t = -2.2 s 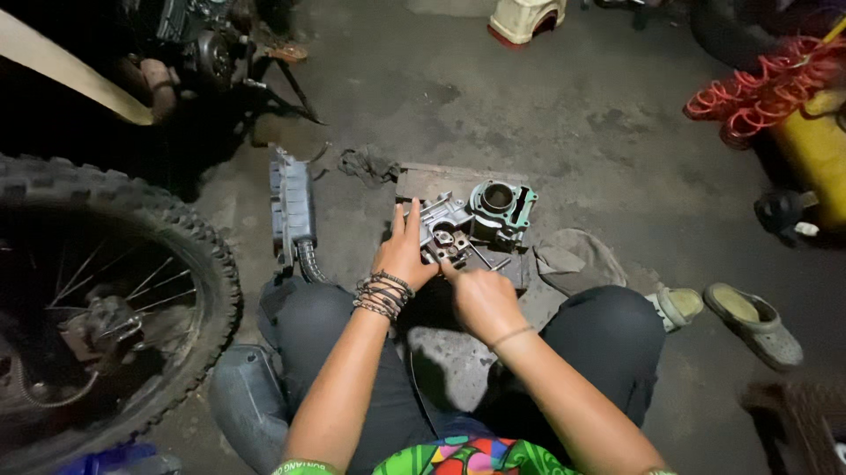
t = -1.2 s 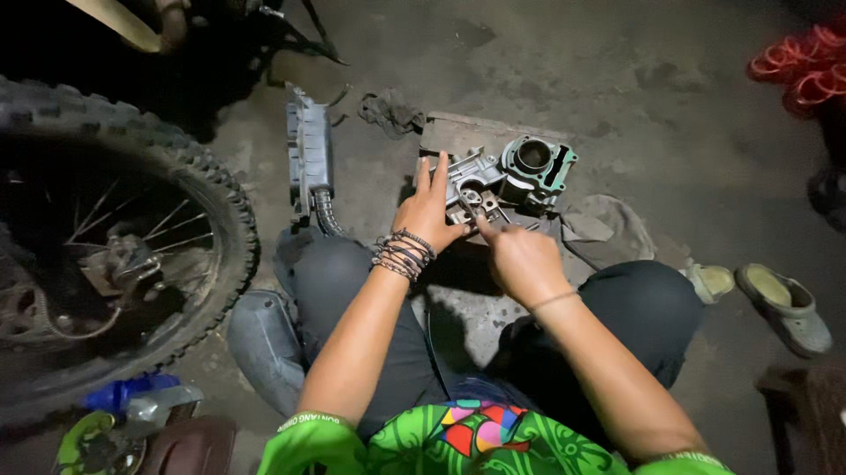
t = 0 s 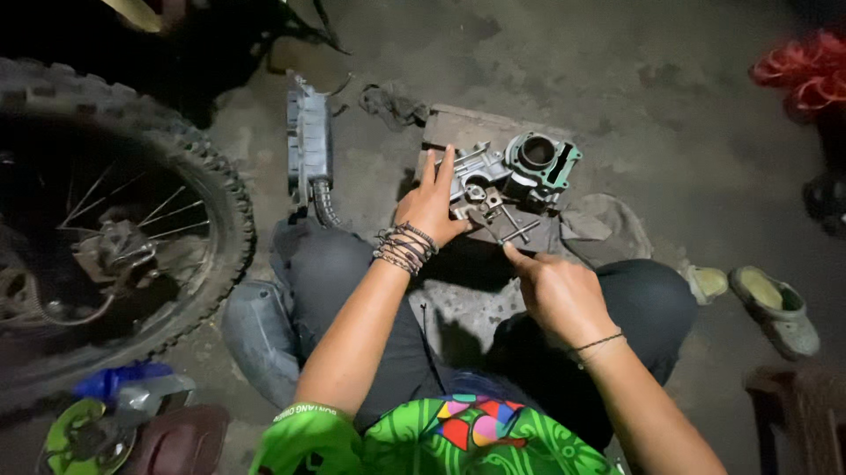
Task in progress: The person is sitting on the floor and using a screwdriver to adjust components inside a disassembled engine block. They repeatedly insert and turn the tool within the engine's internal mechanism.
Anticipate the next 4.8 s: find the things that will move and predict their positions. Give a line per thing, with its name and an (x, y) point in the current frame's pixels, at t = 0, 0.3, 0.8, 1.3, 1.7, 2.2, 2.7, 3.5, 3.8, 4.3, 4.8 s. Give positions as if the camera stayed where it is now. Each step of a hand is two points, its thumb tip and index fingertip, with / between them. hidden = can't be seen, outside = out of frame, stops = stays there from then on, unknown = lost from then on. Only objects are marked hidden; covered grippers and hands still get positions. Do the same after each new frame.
small thin cleaning brush: (493, 235) (481, 214) (502, 233) (512, 219) (510, 210) (526, 203) (503, 196) (479, 218) (473, 197) (480, 215) (485, 225)
right hand: (527, 279)/(506, 257) (511, 256)/(491, 231) (542, 285)/(519, 252) (536, 267)/(521, 234) (543, 251)/(525, 232) (562, 239)/(541, 223) (542, 227)/(520, 208) (501, 268)/(488, 236) (481, 240)/(475, 206) (494, 266)/(485, 231) (513, 267)/(495, 244)

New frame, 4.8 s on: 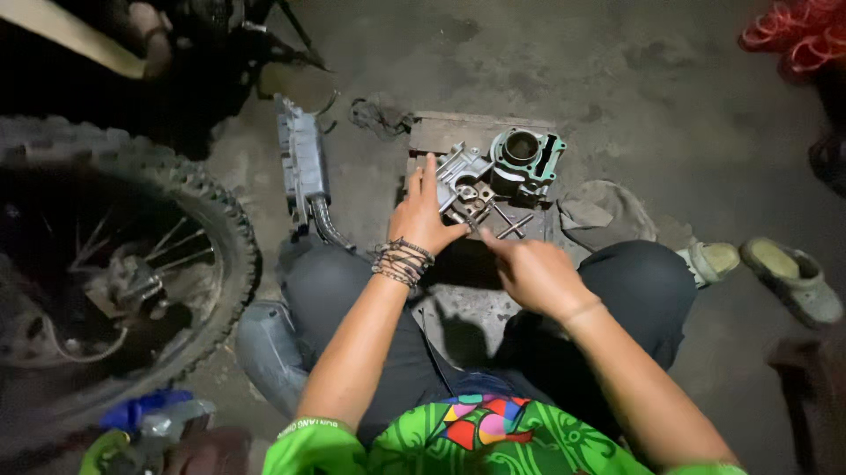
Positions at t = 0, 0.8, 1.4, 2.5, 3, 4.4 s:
small thin cleaning brush: (473, 224) (482, 218) (486, 194) (501, 208) (504, 204) (500, 217)
right hand: (504, 263)/(486, 242) (521, 259)/(498, 236) (514, 236)/(492, 205) (540, 244)/(517, 226) (533, 247)/(515, 221) (501, 248)/(503, 214)

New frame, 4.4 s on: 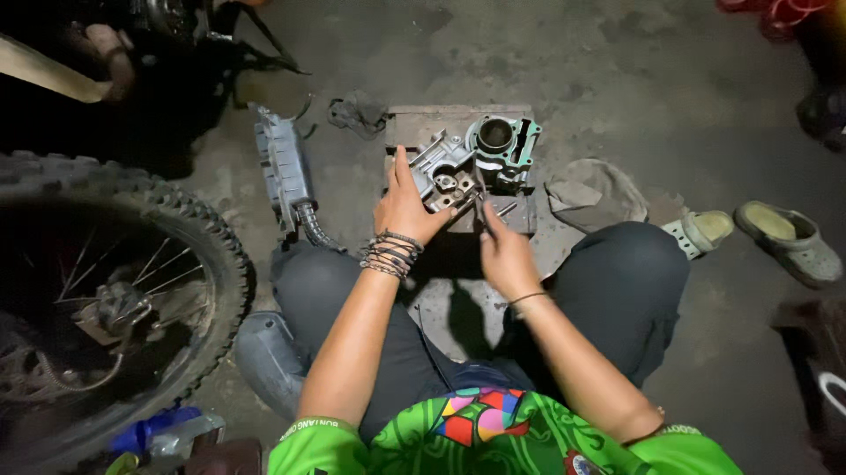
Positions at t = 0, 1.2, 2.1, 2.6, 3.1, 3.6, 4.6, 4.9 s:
small thin cleaning brush: (481, 208) (440, 269) (465, 256) (478, 252) (459, 240) (470, 238) (488, 262) (431, 273)
left hand: (453, 210)/(399, 146) (450, 183)/(426, 147) (451, 186)/(424, 150) (452, 182)/(426, 148) (453, 186)/(428, 151) (451, 183)/(426, 148) (436, 167)/(426, 151) (439, 166)/(425, 151)
right hand: (484, 240)/(484, 204) (480, 304)/(454, 279) (479, 276)/(472, 252) (486, 276)/(483, 249) (476, 277)/(459, 241) (481, 273)/(472, 244) (502, 276)/(490, 258) (455, 290)/(437, 268)

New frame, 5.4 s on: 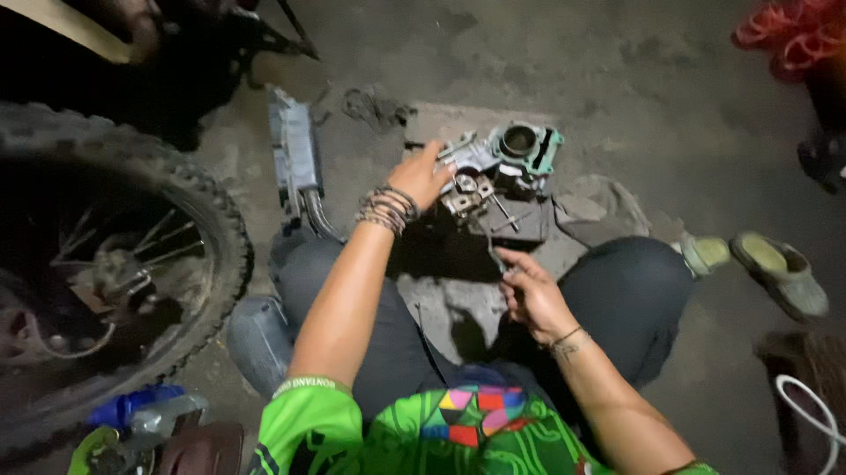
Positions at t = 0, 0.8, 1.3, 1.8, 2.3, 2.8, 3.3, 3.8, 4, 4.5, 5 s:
small thin cleaning brush: (498, 259) (488, 232) (480, 224) (523, 215) (500, 210) (492, 204) (497, 197) (496, 197) (479, 175) (461, 184) (445, 200)
right hand: (507, 275)/(500, 252) (507, 278)/(493, 244) (506, 275)/(489, 239) (555, 259)/(538, 232) (523, 259)/(511, 224) (512, 253)/(497, 220) (531, 229)/(516, 211) (529, 237)/(508, 211) (506, 209)/(486, 183) (480, 228)/(464, 197) (471, 238)/(450, 212)

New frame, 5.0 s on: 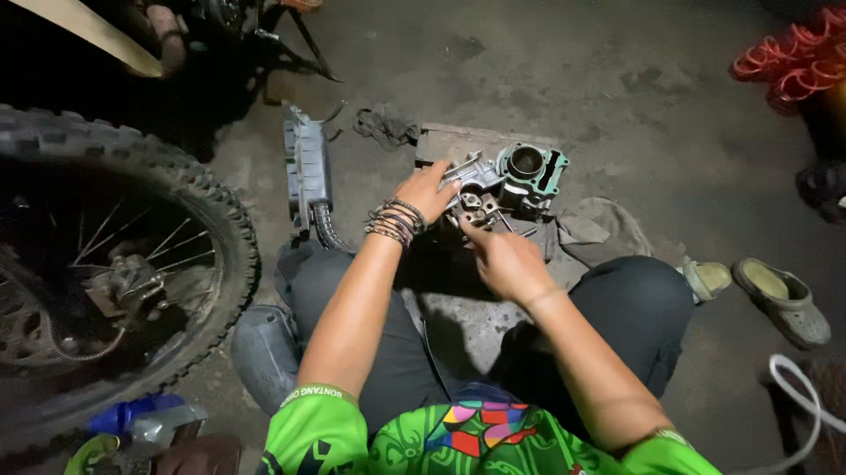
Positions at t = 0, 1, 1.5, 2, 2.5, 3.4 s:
small thin cleaning brush: (457, 215) (504, 231) (516, 218) (512, 208) (516, 213) (513, 208)
left hand: (459, 181)/(448, 165) (466, 184)/(452, 169) (463, 184)/(451, 167) (483, 201)/(455, 168) (474, 210)/(458, 166) (474, 208)/(459, 165)
right hand: (482, 252)/(461, 227) (536, 268)/(516, 246) (546, 261)/(529, 236) (540, 245)/(523, 220) (534, 244)/(519, 220) (530, 244)/(517, 220)

